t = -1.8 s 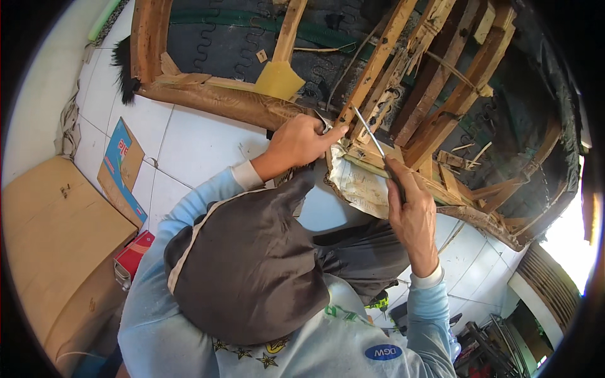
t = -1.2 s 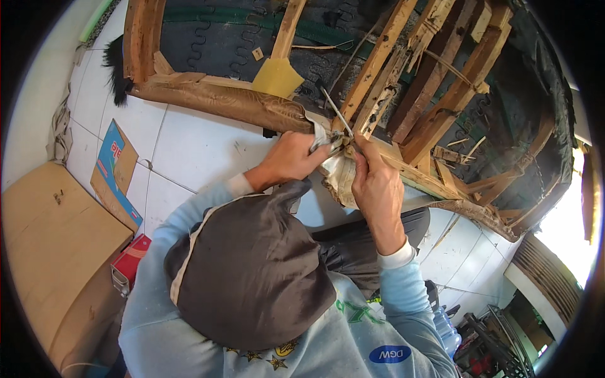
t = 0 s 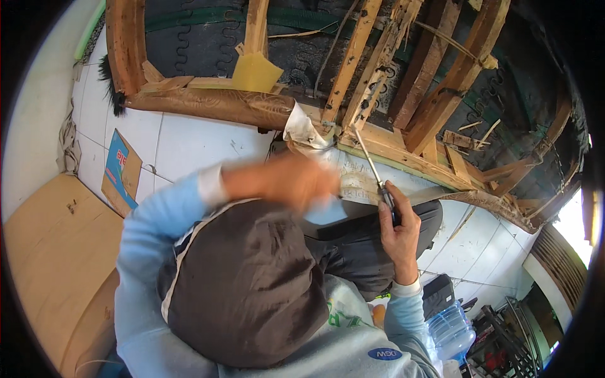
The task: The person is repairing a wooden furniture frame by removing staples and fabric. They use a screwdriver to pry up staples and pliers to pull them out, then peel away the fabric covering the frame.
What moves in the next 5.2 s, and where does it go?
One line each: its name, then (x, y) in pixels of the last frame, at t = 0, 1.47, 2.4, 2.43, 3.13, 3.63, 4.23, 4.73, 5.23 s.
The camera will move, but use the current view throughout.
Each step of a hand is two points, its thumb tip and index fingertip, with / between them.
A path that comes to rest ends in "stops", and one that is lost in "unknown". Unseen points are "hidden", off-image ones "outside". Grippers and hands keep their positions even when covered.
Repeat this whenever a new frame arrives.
black-handled flathead screwdriver: (377, 178) (361, 162) (350, 167) (354, 168) (365, 165) (364, 163) (375, 176) (375, 158) (377, 153)
brown upholstery fabric with white backing: (345, 178) (335, 167) (329, 160) (328, 163) (333, 165) (339, 171) stops
left hand: (321, 198)/(311, 194) (328, 142)/(297, 140) (328, 148)/(300, 139) (328, 147)/(298, 140) (333, 141)/(298, 141) (333, 142)/(296, 141) (327, 147)/(295, 140) (333, 142)/(298, 140) (334, 140)/(297, 141)
right hand: (383, 204)/(389, 182) (367, 177)/(371, 163) (352, 192)/(351, 184) (356, 191)/(357, 181) (373, 184)/(379, 169) (376, 181)/(380, 167) (376, 186)/(349, 205) (390, 175)/(392, 159) (398, 171)/(396, 153)

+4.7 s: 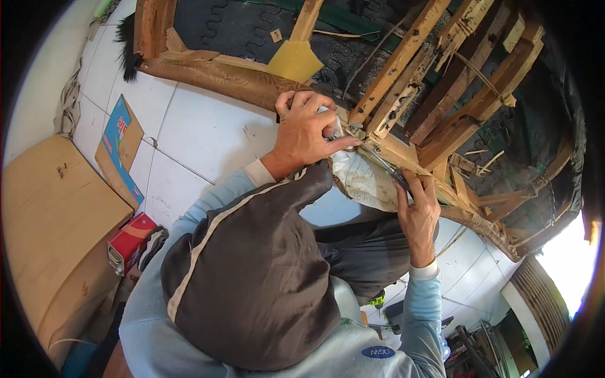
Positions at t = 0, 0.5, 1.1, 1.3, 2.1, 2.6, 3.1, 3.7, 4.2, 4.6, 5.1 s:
black-handled flathead screwdriver: (389, 168) (392, 164) (389, 164) (361, 184) (380, 175) (392, 164) (398, 148) (400, 147) (390, 162) (371, 180) (397, 181)
brown upholstery fabric with white backing: (357, 178) (358, 178) (357, 175) (339, 167) (353, 173) (355, 175) (356, 176) (356, 175) (356, 174) (348, 168) (351, 172)
left hand: (354, 145)/(320, 138) (355, 144)/(319, 139) (345, 142)/(319, 136) (326, 131)/(320, 122) (348, 127)/(340, 119) (353, 143)/(340, 120) (349, 140)/(340, 122) (328, 132)/(350, 121) (325, 129)/(344, 87) (341, 144)/(345, 99) (348, 113)/(344, 83)
right hand: (401, 186)/(405, 171) (408, 184)/(411, 167) (400, 180)/(402, 168) (384, 182)/(365, 199) (390, 196)/(398, 181) (405, 182)/(409, 169) (421, 162)/(422, 147) (417, 159)/(423, 151) (398, 174)/(406, 176) (378, 191)/(365, 210) (394, 200)/(394, 200)

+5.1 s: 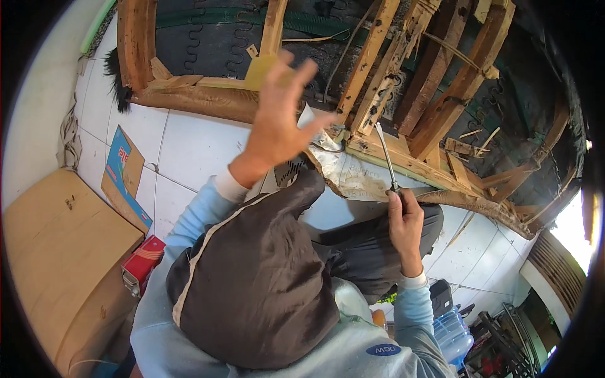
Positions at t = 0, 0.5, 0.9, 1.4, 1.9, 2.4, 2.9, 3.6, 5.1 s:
black-handled flathead screwdriver: (391, 175) (369, 176) (364, 173) (358, 170) (347, 163) (478, 236) (452, 253) stops
black pincer pliers with green bands: hidden hidden hidden hidden hidden hidden (398, 277) (441, 256) (341, 174)
brown upholstery fabric with white backing: (344, 173) (341, 172) (338, 169) (338, 168) (331, 164) (328, 162) (331, 161) (338, 172) (324, 162)
left hand: (327, 116)/(319, 87) (333, 133)/(329, 117) (329, 134)/(329, 126) (334, 140)/(328, 126) (332, 138)/(325, 118) (322, 120)/(313, 108) (310, 118)/(313, 108) (325, 138)/(318, 123) (335, 146)/(326, 114)
right hand: (390, 194)/(390, 195) (373, 195)/(380, 187) (370, 189)/(374, 183) (363, 187)/(366, 180) (355, 179)/(360, 172) (455, 239)/(451, 236) (395, 271)/(401, 283) (417, 270)/(417, 259) (338, 201)/(329, 194)

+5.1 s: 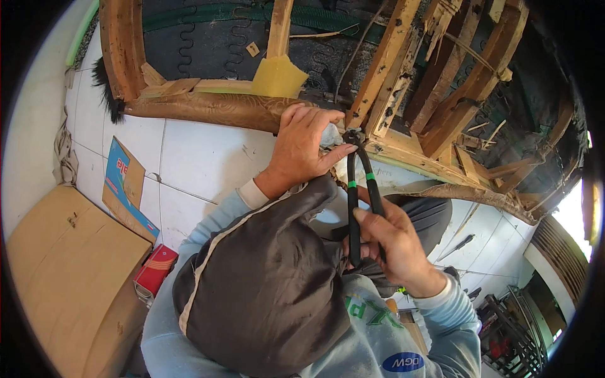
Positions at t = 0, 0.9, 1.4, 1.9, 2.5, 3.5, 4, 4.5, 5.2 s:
black pincer pliers with green bands: (361, 181) (360, 193) (357, 178) (352, 189) (407, 203) (377, 196) (375, 187) (369, 170) (366, 171)
brown upholstery fabric with white backing: (337, 164) (344, 170) (337, 165) (340, 166) (358, 174) (360, 176) (353, 171) (343, 165) (343, 163)
left hand: (351, 150)/(340, 116) (349, 142)/(339, 128) (345, 141)/(338, 130) (340, 135)/(338, 127) (350, 135)/(334, 126) (357, 117)/(342, 109) (354, 117)/(346, 110) (353, 128)/(348, 109) (352, 122)/(346, 112)
right hand: (360, 211)/(348, 201) (373, 240)/(355, 200) (373, 213)/(347, 186) (354, 222)/(345, 192) (390, 238)/(399, 202) (372, 240)/(373, 199) (374, 235)/(367, 193) (389, 209)/(353, 174) (375, 199)/(349, 182)

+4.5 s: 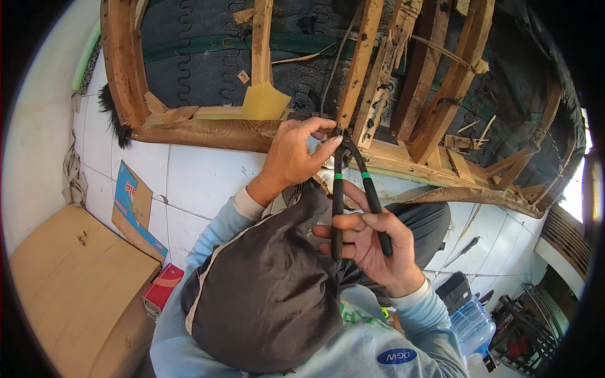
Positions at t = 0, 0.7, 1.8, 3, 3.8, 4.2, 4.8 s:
black pincer pliers with green bands: (352, 180) (350, 180) (352, 180) (353, 179) (390, 181) (371, 170) (361, 140)
left hand: (338, 142)/(333, 125) (337, 137)/(331, 128) (332, 131)/(329, 126) (331, 131)/(329, 126) (358, 101)/(336, 97) (355, 96)/(339, 85) (339, 116)/(343, 95)
right hand: (372, 214)/(339, 185) (359, 206)/(335, 193) (370, 216)/(341, 191) (359, 207)/(340, 188) (383, 222)/(379, 185) (376, 215)/(361, 177) (387, 170)/(341, 147)

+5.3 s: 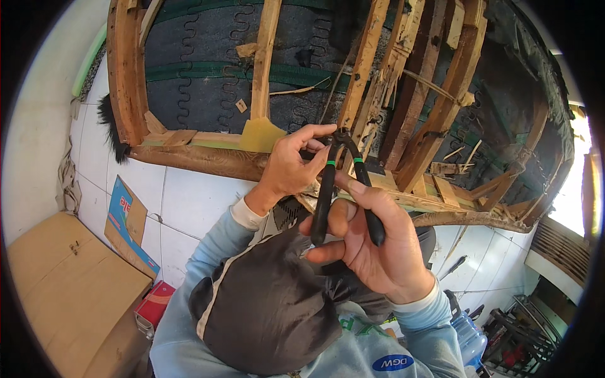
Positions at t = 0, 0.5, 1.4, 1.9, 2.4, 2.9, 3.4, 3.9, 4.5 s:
black pincer pliers with green bands: (345, 170) (350, 178) (377, 191) (360, 167) (366, 147) (366, 123) (368, 113) (369, 119) (367, 122)
left hand: (330, 151)/(333, 128) (327, 146)/(332, 129) (355, 93)/(343, 88) (358, 92)/(346, 86) (340, 131)/(353, 114) (346, 127)/(357, 104) (342, 126)/(352, 104) (348, 137)/(355, 116) (347, 136)/(356, 114)
right hand: (362, 178)/(324, 173) (360, 204)/(333, 186) (370, 237)/(365, 193) (369, 211)/(347, 175) (398, 178)/(345, 157) (403, 137)/(338, 128) (396, 119)/(332, 126) (403, 145)/(343, 142) (403, 140)/(346, 137)

